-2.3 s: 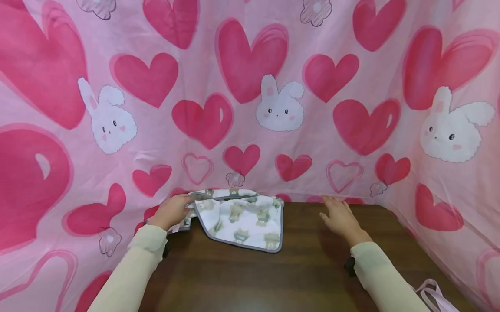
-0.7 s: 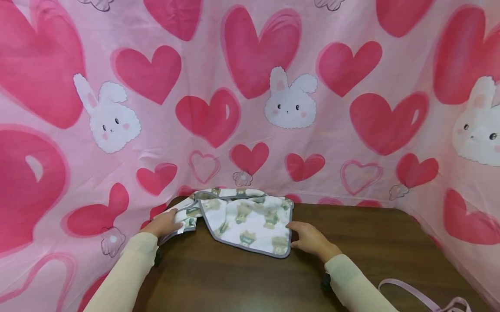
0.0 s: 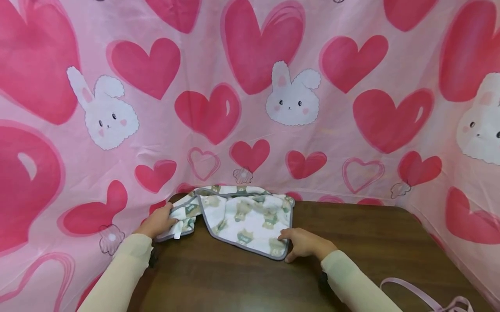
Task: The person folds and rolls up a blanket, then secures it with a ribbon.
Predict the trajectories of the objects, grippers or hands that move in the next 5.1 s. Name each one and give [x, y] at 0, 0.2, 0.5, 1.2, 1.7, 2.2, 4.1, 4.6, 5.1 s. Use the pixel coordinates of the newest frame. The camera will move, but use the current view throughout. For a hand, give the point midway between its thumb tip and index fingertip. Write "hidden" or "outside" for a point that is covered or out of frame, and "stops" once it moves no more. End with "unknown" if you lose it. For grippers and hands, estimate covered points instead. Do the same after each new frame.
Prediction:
white bear-print blanket: [242, 218] [241, 218] [240, 220] [240, 226] [240, 228] [239, 228] [244, 246] stops
left hand: [173, 220] [170, 221] [164, 225] [151, 224] [160, 242] [153, 243] [157, 253] [162, 255] [181, 262]
right hand: [282, 253] [286, 254] [293, 256] [315, 258] [309, 268] [308, 272] [329, 266] [345, 282] [347, 286]

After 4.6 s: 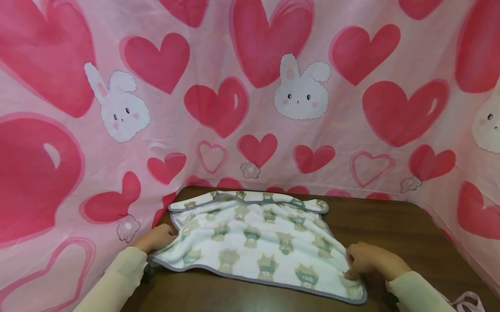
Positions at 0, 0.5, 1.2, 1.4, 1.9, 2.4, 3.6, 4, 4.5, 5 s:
white bear-print blanket: [252, 237] [253, 237] [253, 236] [253, 236] [255, 242] [256, 246] [256, 243] stops
left hand: [173, 244] [191, 251] [188, 246] [176, 245] [164, 249] [160, 255] [164, 256] [164, 264] [180, 215] [178, 210]
right hand: [352, 274] [353, 278] [349, 276] [351, 278] [363, 291] [370, 300] [337, 222] stops

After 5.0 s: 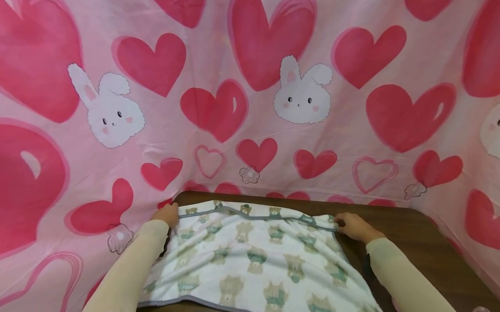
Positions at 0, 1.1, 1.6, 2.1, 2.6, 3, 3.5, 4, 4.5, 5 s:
left hand: [174, 218] [174, 197] [172, 196] [183, 201] [185, 216] [176, 234] [163, 268] [158, 289] [155, 286] [157, 271]
right hand: [338, 230] [350, 203] [355, 206] [348, 214] [347, 221] [342, 235] [343, 261] [354, 293] outside outside

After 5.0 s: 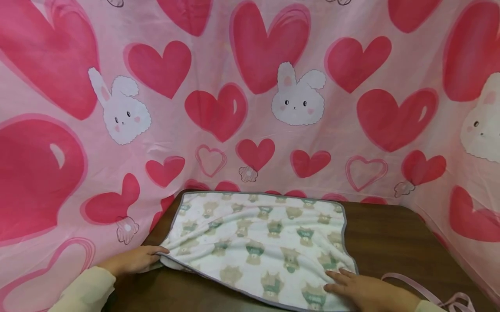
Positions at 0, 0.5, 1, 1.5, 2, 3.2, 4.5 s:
left hand: [162, 260] [161, 257] [163, 254] [162, 252] [163, 253] [140, 255] [138, 220]
right hand: [336, 309] [333, 304] [336, 301] [335, 302] [337, 283] [347, 284] [391, 271]

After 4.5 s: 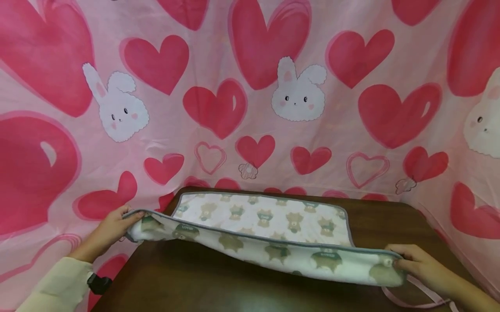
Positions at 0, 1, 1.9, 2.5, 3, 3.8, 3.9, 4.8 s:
white bear-print blanket: [258, 238] [263, 240] [263, 234] stops
left hand: [137, 219] [139, 209] [162, 197] [171, 192] [179, 201] [176, 194] [177, 195] unknown
right hand: [393, 269] [389, 245] [368, 219] [356, 210] stops

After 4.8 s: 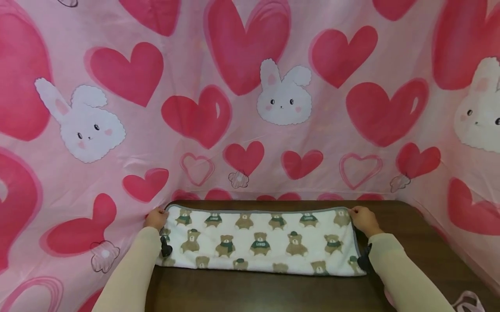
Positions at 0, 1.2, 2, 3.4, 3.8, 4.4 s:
right hand: [352, 215] [360, 261] [373, 266] [351, 225] unknown

